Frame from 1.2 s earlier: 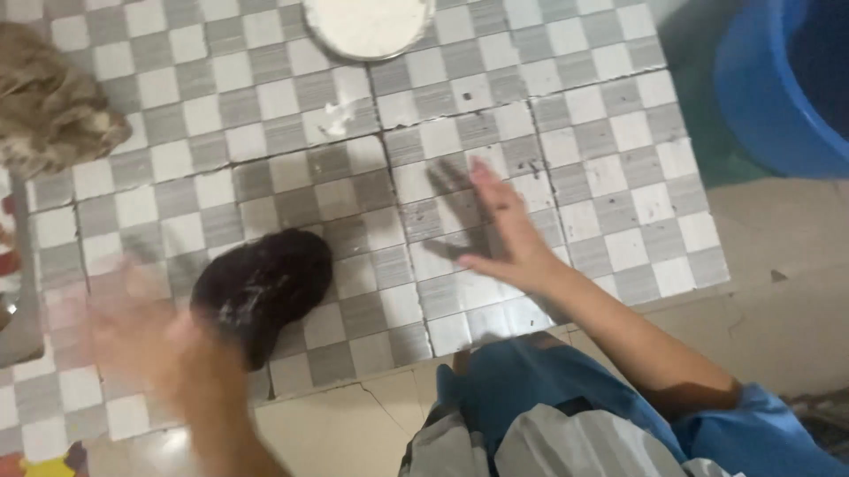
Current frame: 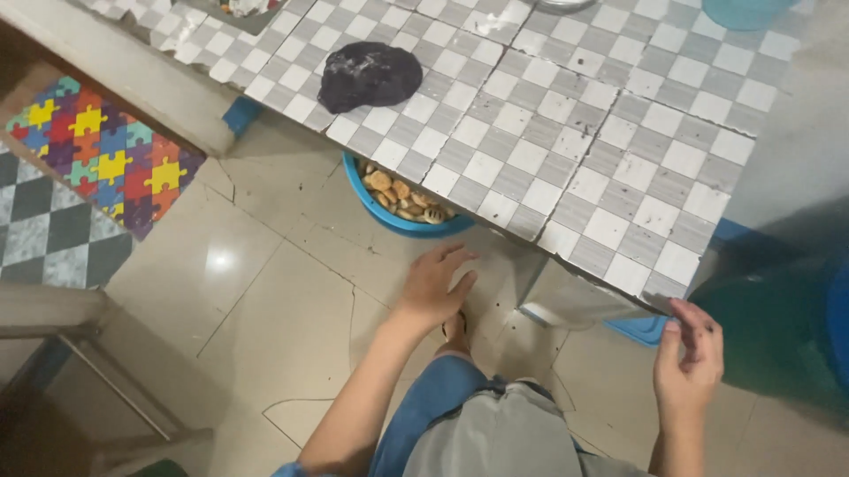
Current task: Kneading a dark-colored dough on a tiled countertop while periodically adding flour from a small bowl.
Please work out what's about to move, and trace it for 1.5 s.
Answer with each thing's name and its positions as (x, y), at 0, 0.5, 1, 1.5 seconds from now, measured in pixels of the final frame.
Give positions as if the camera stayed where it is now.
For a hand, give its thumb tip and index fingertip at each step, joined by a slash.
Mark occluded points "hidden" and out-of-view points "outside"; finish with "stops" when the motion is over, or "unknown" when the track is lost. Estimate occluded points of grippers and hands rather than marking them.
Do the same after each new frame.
left hand: (471, 273)/(477, 256) (463, 218)/(474, 210) (792, 382)/(807, 387) outside
right hand: (676, 324)/(674, 307) (621, 233)/(620, 214) outside outside

